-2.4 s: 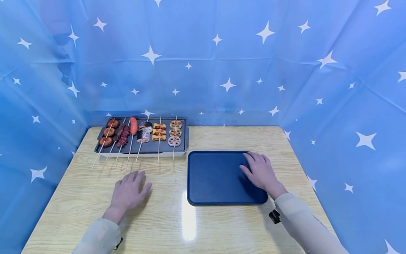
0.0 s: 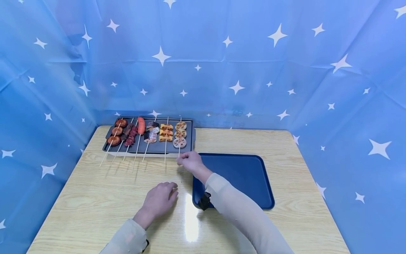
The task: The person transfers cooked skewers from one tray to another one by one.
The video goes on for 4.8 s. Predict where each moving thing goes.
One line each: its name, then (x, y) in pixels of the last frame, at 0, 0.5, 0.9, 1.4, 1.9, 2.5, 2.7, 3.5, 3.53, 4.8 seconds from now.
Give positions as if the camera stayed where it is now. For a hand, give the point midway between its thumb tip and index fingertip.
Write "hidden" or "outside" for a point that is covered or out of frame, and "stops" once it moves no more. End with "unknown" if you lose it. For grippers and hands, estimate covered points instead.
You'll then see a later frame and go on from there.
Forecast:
lotus root skewer: (181, 135) (187, 133) (204, 136) (231, 146) (250, 160) (258, 172) stops
left hand: (182, 191) (181, 191) (181, 191) (187, 191) (200, 187) (201, 192) (201, 191) (201, 191) (201, 191) (192, 181)
right hand: (182, 161) (194, 165) (215, 170) (243, 180) (263, 196) (271, 208) (271, 209) (271, 210) (271, 210) (276, 188)

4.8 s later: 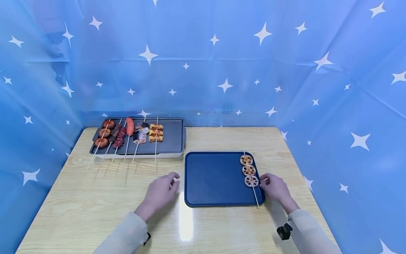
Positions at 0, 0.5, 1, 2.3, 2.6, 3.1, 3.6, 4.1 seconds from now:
yellow rolls skewer with red sauce: (156, 133) (156, 133) (157, 132) (161, 127) (167, 126) (187, 132) (211, 142) (221, 153)
left hand: (183, 180) (161, 163) (162, 158) (167, 158) (174, 160) (194, 169) (213, 180) (226, 190)

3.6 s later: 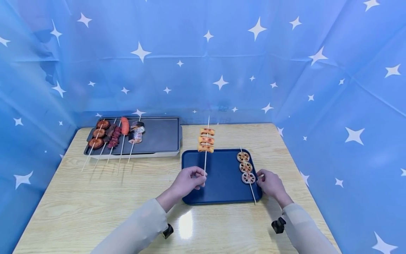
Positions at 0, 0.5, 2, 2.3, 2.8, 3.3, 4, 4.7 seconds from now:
yellow rolls skewer with red sauce: (207, 140) (217, 151) (230, 167) stops
left hand: (210, 178) (223, 188) (240, 200) (241, 198) (244, 196) (243, 195) (235, 192) (206, 168)

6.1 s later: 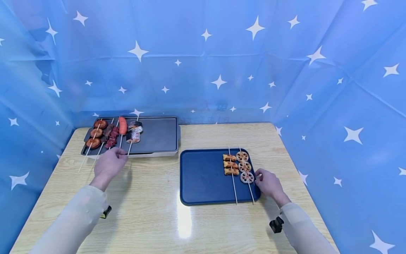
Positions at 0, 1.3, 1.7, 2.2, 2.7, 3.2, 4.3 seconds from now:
black and silver fish skewer: (134, 132) (134, 132) (135, 132) (132, 131) (138, 129) (157, 126) (204, 151)
left hand: (130, 156) (133, 157) (135, 153) (136, 155) (142, 157) (160, 161) (203, 187)

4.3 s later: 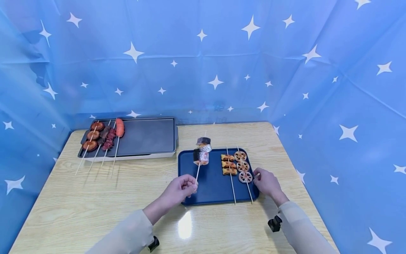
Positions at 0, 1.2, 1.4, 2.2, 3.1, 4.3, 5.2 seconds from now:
black and silver fish skewer: (202, 152) (215, 166) stops
left hand: (201, 188) (220, 197) (222, 198) (225, 197) (225, 196) (174, 165) (115, 159)

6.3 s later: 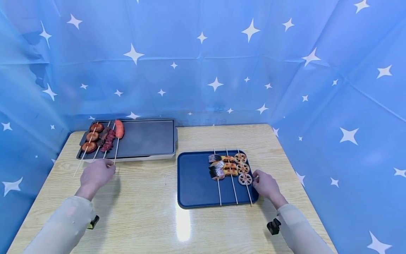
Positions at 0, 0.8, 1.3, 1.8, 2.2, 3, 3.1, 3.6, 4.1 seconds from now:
red sausage skewer: (119, 128) (121, 127) (126, 121) (143, 119) (154, 118) (185, 132) (189, 135) (205, 146) (208, 156)
left hand: (117, 166) (118, 166) (125, 163) (140, 163) (149, 165) (172, 180) (176, 182) (190, 192) (197, 201)

